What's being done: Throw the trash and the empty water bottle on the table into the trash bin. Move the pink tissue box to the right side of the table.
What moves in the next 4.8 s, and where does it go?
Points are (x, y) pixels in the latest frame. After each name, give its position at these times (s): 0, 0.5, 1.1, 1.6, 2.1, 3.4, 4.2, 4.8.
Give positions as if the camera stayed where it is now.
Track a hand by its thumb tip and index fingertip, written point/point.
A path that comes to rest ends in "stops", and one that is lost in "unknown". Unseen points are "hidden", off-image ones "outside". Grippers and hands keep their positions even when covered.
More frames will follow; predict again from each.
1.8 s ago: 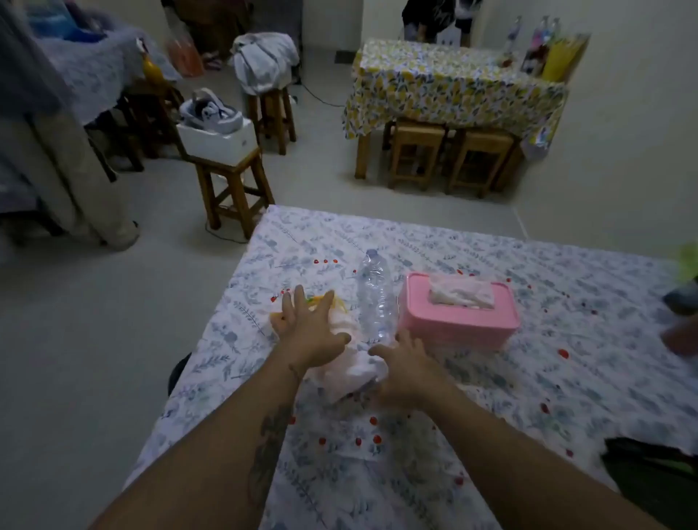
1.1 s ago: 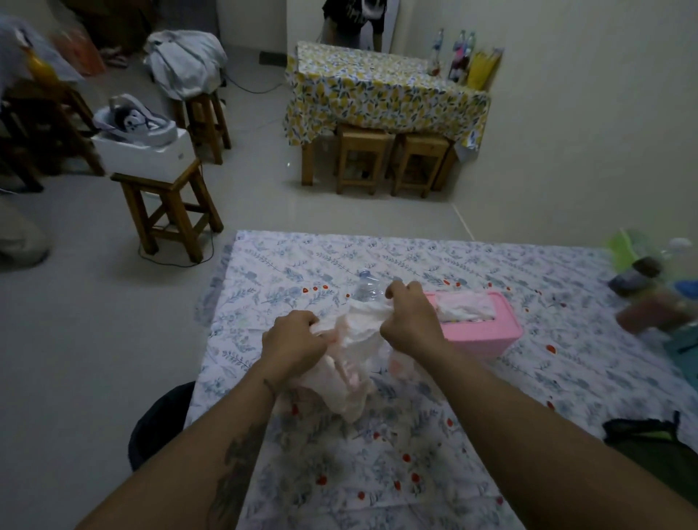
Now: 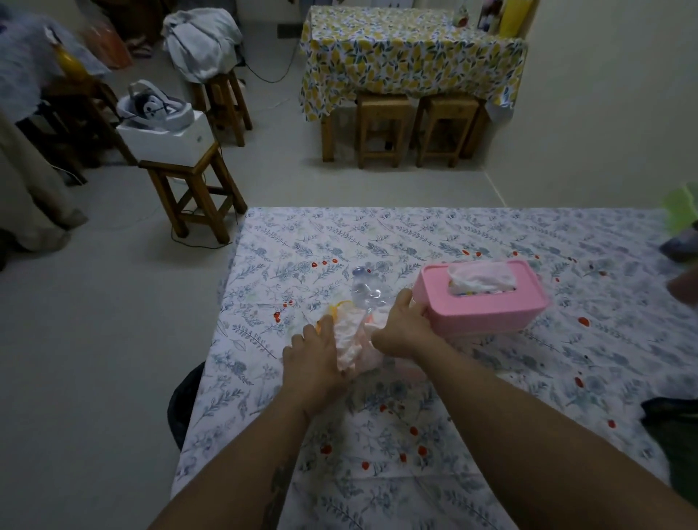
crumpled tissue trash: (353, 337) (322, 305) (130, 325) (188, 392) (191, 386) hidden hidden hidden
empty clear plastic bottle: (372, 299) (336, 269) (150, 293) (208, 384) (194, 410) hidden hidden hidden
pink tissue box: (481, 296) (481, 296) (481, 296) (481, 296) (481, 296) (481, 296) (465, 299) (546, 283)
left hand: (355, 363)/(327, 319) (304, 317)/(281, 297) (112, 331)/(111, 317) (186, 387)/(184, 391) (181, 393)/(189, 399) (356, 373)/(361, 352) (445, 304)/(419, 281) (554, 271)/(526, 245)
right hand: (368, 328)/(410, 288) (349, 295)/(370, 273) (141, 313)/(173, 293) (203, 388)/(226, 381) (214, 393)/(235, 383) (442, 398)/(452, 381) (546, 327)/(557, 312) (645, 310)/(645, 322)

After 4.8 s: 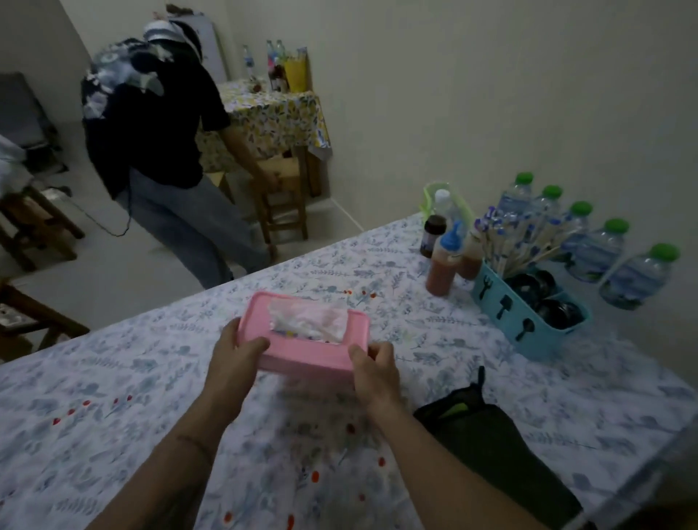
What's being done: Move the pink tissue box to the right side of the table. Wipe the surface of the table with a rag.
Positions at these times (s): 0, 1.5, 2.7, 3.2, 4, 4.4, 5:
pink tissue box: (304, 337) (451, 310) stops
dark green rag: (496, 459) (490, 475) (413, 452) (392, 426) outside outside outside
left hand: (264, 343)/(247, 320) (322, 403)/(311, 375) (249, 451)/(239, 411) (248, 447)/(239, 413) outside outside outside
right hand: (353, 346)/(364, 354) (427, 449)/(446, 399) (375, 454)/(373, 407) (364, 413)/(361, 380) outside outside/(279, 496) outside

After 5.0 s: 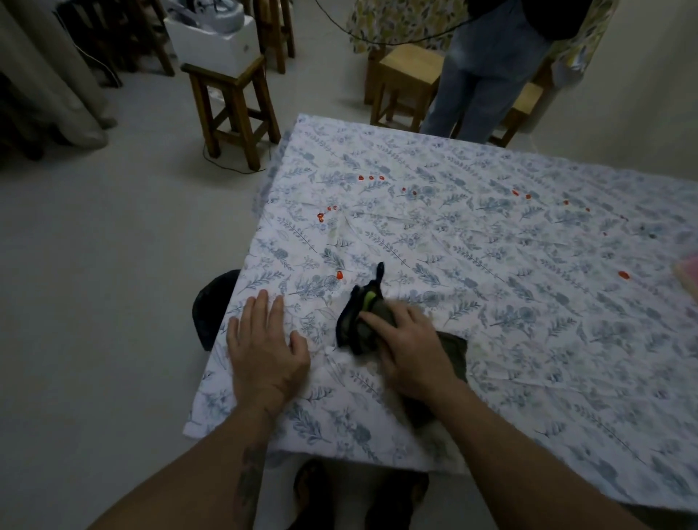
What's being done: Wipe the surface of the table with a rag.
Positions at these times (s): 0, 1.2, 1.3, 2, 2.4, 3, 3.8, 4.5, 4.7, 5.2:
dark green rag: (400, 344) (378, 247) (387, 246) (341, 283) (385, 196) (368, 213) (414, 216) (425, 166) (363, 166) (408, 143)
left hand: (294, 335)/(275, 301) (255, 318)/(242, 285) (255, 318)/(242, 285) (256, 248)/(250, 238) (284, 259)/(263, 245) (286, 258)/(261, 241) (325, 189)/(306, 181) stops
right hand: (379, 343)/(368, 313) (360, 237)/(359, 217) (369, 235)/(371, 216) (340, 293)/(305, 267) (377, 202)/(366, 170) (354, 213)/(337, 190) (401, 228)/(382, 204) (403, 165)/(396, 149) (343, 170)/(332, 153) (395, 136)/(391, 119)

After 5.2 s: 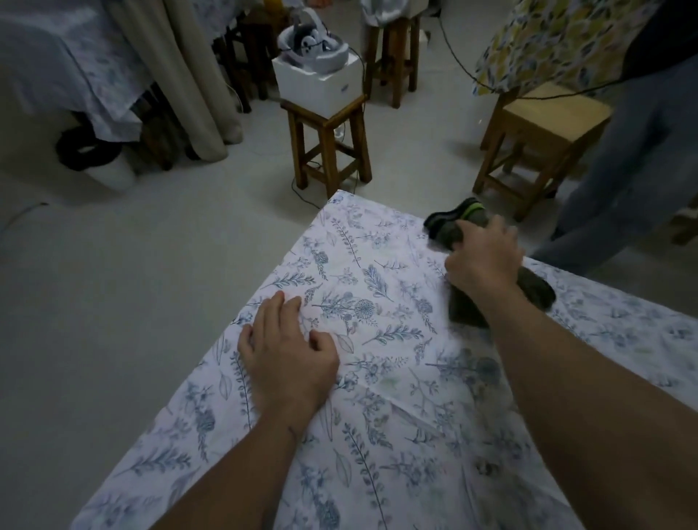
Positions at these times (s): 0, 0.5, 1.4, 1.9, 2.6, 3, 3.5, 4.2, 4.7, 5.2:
dark green rag: (482, 262) (465, 301) (506, 472) outside outside (570, 357) outside outside outside outside
left hand: (315, 333)/(296, 300) (316, 333)/(295, 299) (251, 368)/(263, 329) (415, 395)/(411, 343) (463, 389)/(437, 338) (465, 390)/(437, 337) (467, 390)/(436, 337) (470, 393)/(440, 341) (542, 430)/(526, 380) (669, 451)/(620, 398)
right hand: (461, 250)/(462, 220) (438, 292)/(435, 257) (472, 443)/(494, 402) outside/(501, 457) outside (546, 360)/(529, 312) (670, 343)/(662, 304) outside outside outside

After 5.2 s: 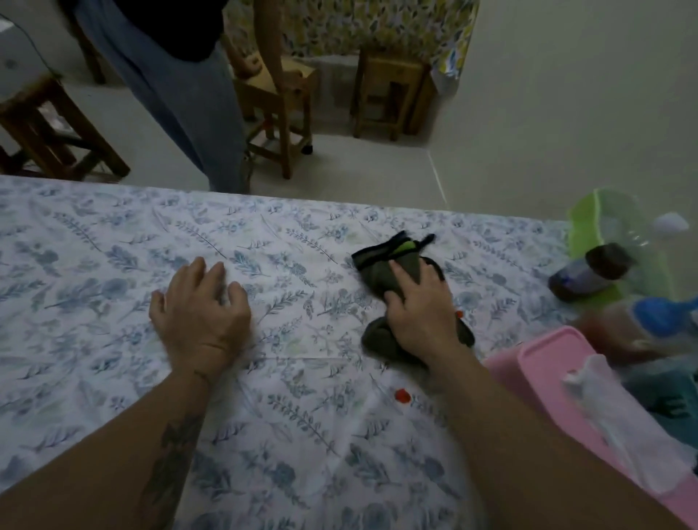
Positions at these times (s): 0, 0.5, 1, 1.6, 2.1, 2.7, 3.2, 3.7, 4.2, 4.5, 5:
dark green rag: (408, 296) (368, 295) (438, 242) (301, 258) (463, 262) (376, 359) (306, 484) (445, 443) (366, 475) outside outside
left hand: (233, 285)/(223, 266) (237, 286)/(220, 262) (235, 288)/(221, 263) (236, 288)/(220, 265) (240, 291)/(223, 269) (247, 309)/(221, 266) (161, 438)/(162, 374) (164, 436)/(164, 376) (164, 439)/(163, 379) (167, 439)/(164, 386) outside
right hand: (390, 289)/(397, 258) (342, 299)/(338, 262) (428, 233)/(430, 211) (284, 269)/(268, 244) (453, 256)/(459, 241) (364, 359)/(360, 324) (279, 507)/(271, 442) (429, 429)/(443, 391) (347, 472)/(352, 420) outside/(484, 527) outside

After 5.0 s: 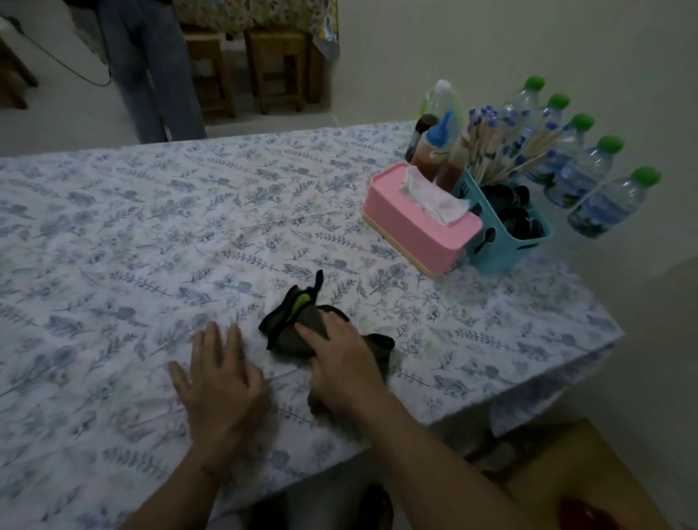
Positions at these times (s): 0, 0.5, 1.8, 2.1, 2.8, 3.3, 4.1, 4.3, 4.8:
dark green rag: (324, 345) (513, 343) (337, 395) (174, 451) (187, 407) (214, 283) (134, 314) (197, 293) (235, 340)
left hand: (250, 363)/(233, 326) (256, 364)/(232, 328) (158, 408)/(158, 362) outside outside outside outside stops
right hand: (316, 355)/(303, 314) (503, 344)/(498, 316) (325, 419)/(305, 390) (166, 467)/(134, 443) (171, 437)/(154, 405) (203, 283)/(198, 261) (120, 316)/(101, 298) (188, 294)/(176, 275) (224, 358)/(221, 321)

